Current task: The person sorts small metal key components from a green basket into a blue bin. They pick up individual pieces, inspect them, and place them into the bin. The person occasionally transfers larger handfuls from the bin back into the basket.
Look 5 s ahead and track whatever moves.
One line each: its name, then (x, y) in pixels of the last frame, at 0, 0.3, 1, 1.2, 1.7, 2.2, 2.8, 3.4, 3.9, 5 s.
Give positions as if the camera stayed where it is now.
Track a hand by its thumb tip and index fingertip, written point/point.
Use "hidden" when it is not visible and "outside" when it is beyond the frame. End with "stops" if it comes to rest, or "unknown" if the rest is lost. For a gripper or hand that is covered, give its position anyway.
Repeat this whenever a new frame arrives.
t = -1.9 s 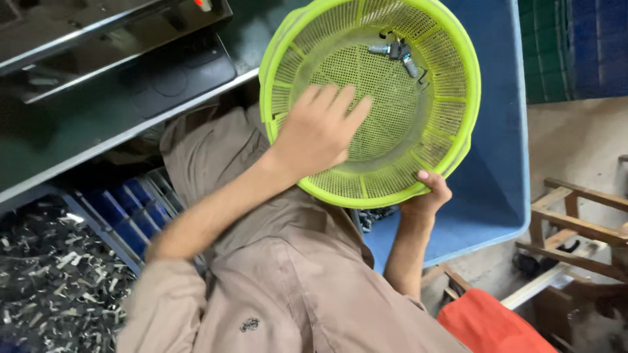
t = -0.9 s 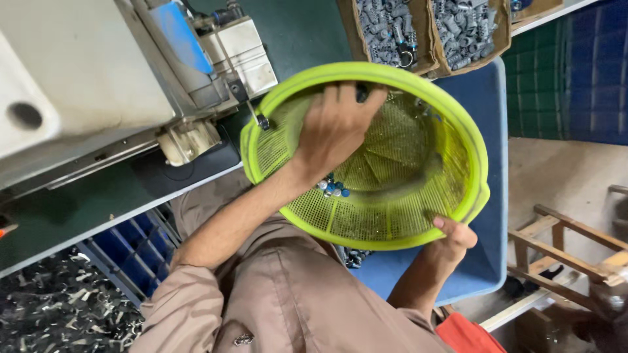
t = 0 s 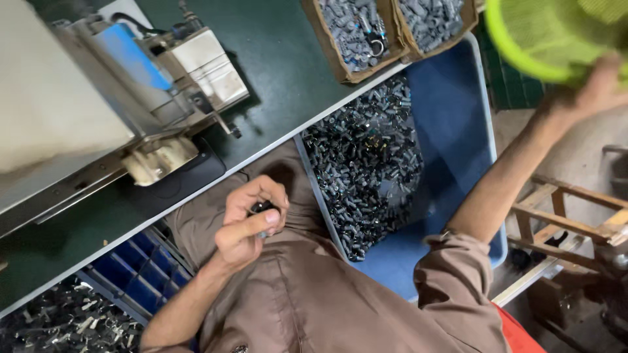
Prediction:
green plastic mesh basket: (564, 24) (468, 108) (317, 240) (238, 229) (211, 202) (228, 209) (228, 197) stops
few grey lock cylinders with black keys: (261, 214) (251, 231) outside hidden hidden hidden (248, 203) stops
grey lock cylinder with black key and ring: (373, 37) (373, 37) (373, 37) (373, 37) (373, 37) (372, 42) (253, 216) (264, 216) (293, 116) (299, 93)
left hand: (273, 216)/(282, 207) (264, 223)/(267, 217) (203, 314)/(197, 310) (254, 284)/(249, 260) (255, 240)/(258, 218) (284, 231)/(271, 203) (257, 222)/(249, 211) (269, 212)/(274, 204) (289, 124)/(290, 110) (338, 204)/(357, 188)

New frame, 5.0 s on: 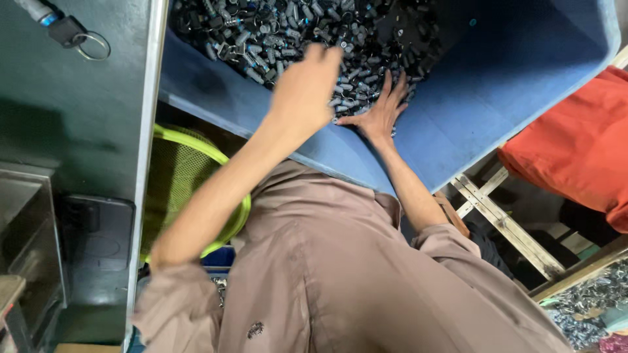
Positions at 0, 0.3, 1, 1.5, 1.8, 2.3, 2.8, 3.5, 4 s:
double handful of lock cylinders with keys: hidden (357, 88) (352, 83) (347, 82) (346, 80) (348, 78) (353, 69) (429, 26) (237, 141)
left hand: (317, 99)/(329, 61) (337, 98)/(364, 48) (329, 75)/(361, 28) (320, 92)/(346, 44) (320, 91)/(342, 47) (319, 106)/(337, 47) (329, 102)/(349, 35) (389, 81)/outside (267, 201)/(178, 174)
right hand: (327, 114)/(396, 53) (336, 108)/(411, 53) (333, 106)/(393, 53) (324, 112)/(367, 46) (325, 110)/(367, 45) (319, 98)/(367, 40) (326, 93)/(355, 39) (394, 71)/outside (268, 164)/(266, 71)

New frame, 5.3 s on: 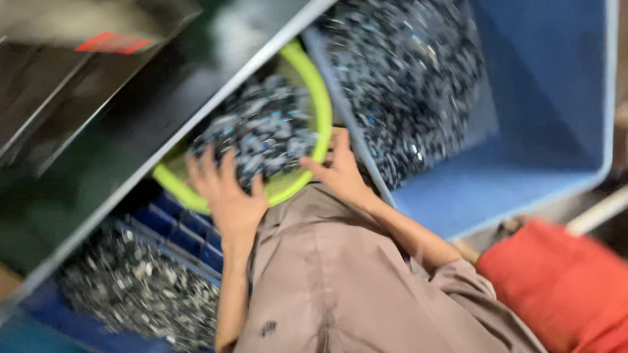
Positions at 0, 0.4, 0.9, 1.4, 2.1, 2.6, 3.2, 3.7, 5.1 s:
double handful of lock cylinders with keys: hidden hidden hidden hidden hidden hidden (382, 113) (373, 85) (393, 91)
left hand: (258, 179)/(233, 154) (296, 155)/(299, 139) (342, 147)/(357, 129) (342, 149)/(356, 132) (336, 151)/(349, 132) (346, 162)/(355, 142) (357, 94)/(380, 47) (335, 100)/(368, 28) (382, 110)/(397, 76)
right hand: (308, 162)/(326, 135) (364, 113)/(373, 108) (313, 54)/(307, 31) (307, 28)/outside (309, 41)/(321, 20) (321, 74)/(333, 57) (371, 157)/(418, 137) (357, 104)/(429, 55) (381, 111)/(419, 74)

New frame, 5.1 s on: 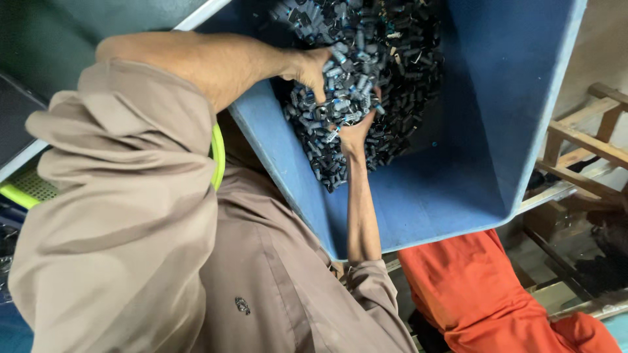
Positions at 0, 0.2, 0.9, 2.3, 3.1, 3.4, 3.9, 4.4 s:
double handful of lock cylinders with keys: (345, 86) (368, 80) (374, 117) (153, 140) (153, 140) (153, 140) (153, 140) hidden
small handful of lock cylinders with keys: hidden hidden hidden hidden (352, 26) (342, 38) (353, 73) (128, 133)
left hand: (326, 112)/(352, 69) (340, 114)/(371, 76) (315, 201)/(326, 115) (168, 223)/(149, 229) (230, 201)/(208, 207) (225, 201)/(203, 208) (173, 193)/(157, 204) (172, 197)/(117, 172)
right hand: (325, 112)/(376, 73) (339, 98)/(397, 71) (326, 163)/(371, 119) (319, 141)/(333, 123) (305, 24)/outside (312, 66)/(315, 17) (340, 85)/(350, 55) (155, 207)/(137, 150)

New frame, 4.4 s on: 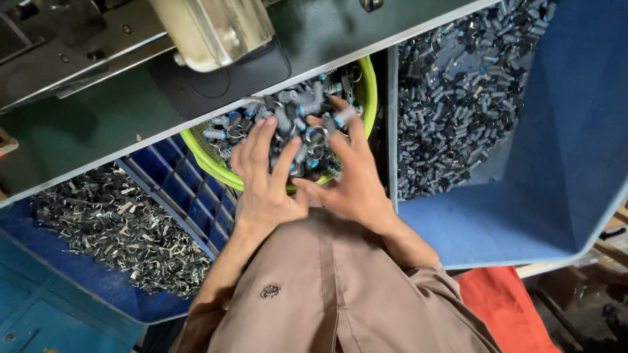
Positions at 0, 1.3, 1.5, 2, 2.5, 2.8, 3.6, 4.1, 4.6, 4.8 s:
green plastic mesh basket: (283, 123) (283, 123) (283, 113) (284, 109) (269, 138) (269, 138) (264, 129) (267, 127) (245, 144) (245, 144)
left hand: (311, 175)/(296, 140) (285, 191)/(268, 164) (290, 189)/(282, 177) (272, 178)/(273, 171) (294, 196)/(275, 176) (255, 170)/(234, 146) (229, 157)/(206, 148) (230, 159)/(214, 151) (225, 173)/(209, 169) (252, 169)/(233, 163)
right hand: (304, 178)/(319, 125) (355, 127)/(361, 112) (357, 122)/(356, 110) (373, 170)/(357, 151) (338, 182)/(347, 172) (351, 141)/(354, 130) (312, 157)/(305, 138) (345, 162)/(353, 148) (269, 122)/(255, 117) (295, 106)/(285, 106)

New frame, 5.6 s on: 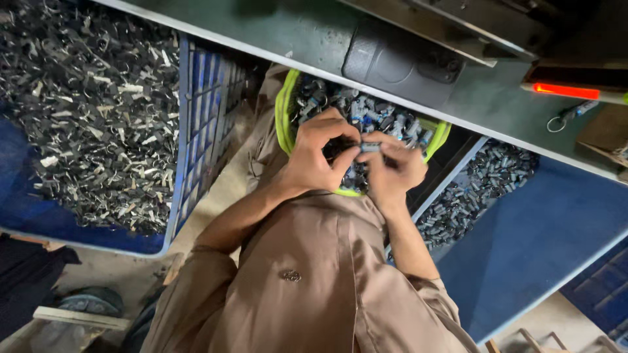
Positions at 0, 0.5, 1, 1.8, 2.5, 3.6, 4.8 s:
grey lock cylinder with blue band: (367, 147) (472, 38) hidden hidden hidden hidden hidden
grey lock cylinder with blue band: hidden (330, 124) (314, 122) (356, 142) (459, 41) hidden hidden
left hand: (356, 149)/(355, 142) (330, 119)/(328, 113) (312, 122)/(310, 116) (343, 140)/(340, 137) (364, 173)/(366, 168) (420, 352)/outside (340, 141)/(337, 134)
right hand: (379, 140)/(397, 144) (471, 35)/(504, 39) (451, 55)/(447, 57) (360, 140)/(378, 134) (455, 51)/(482, 51) unknown

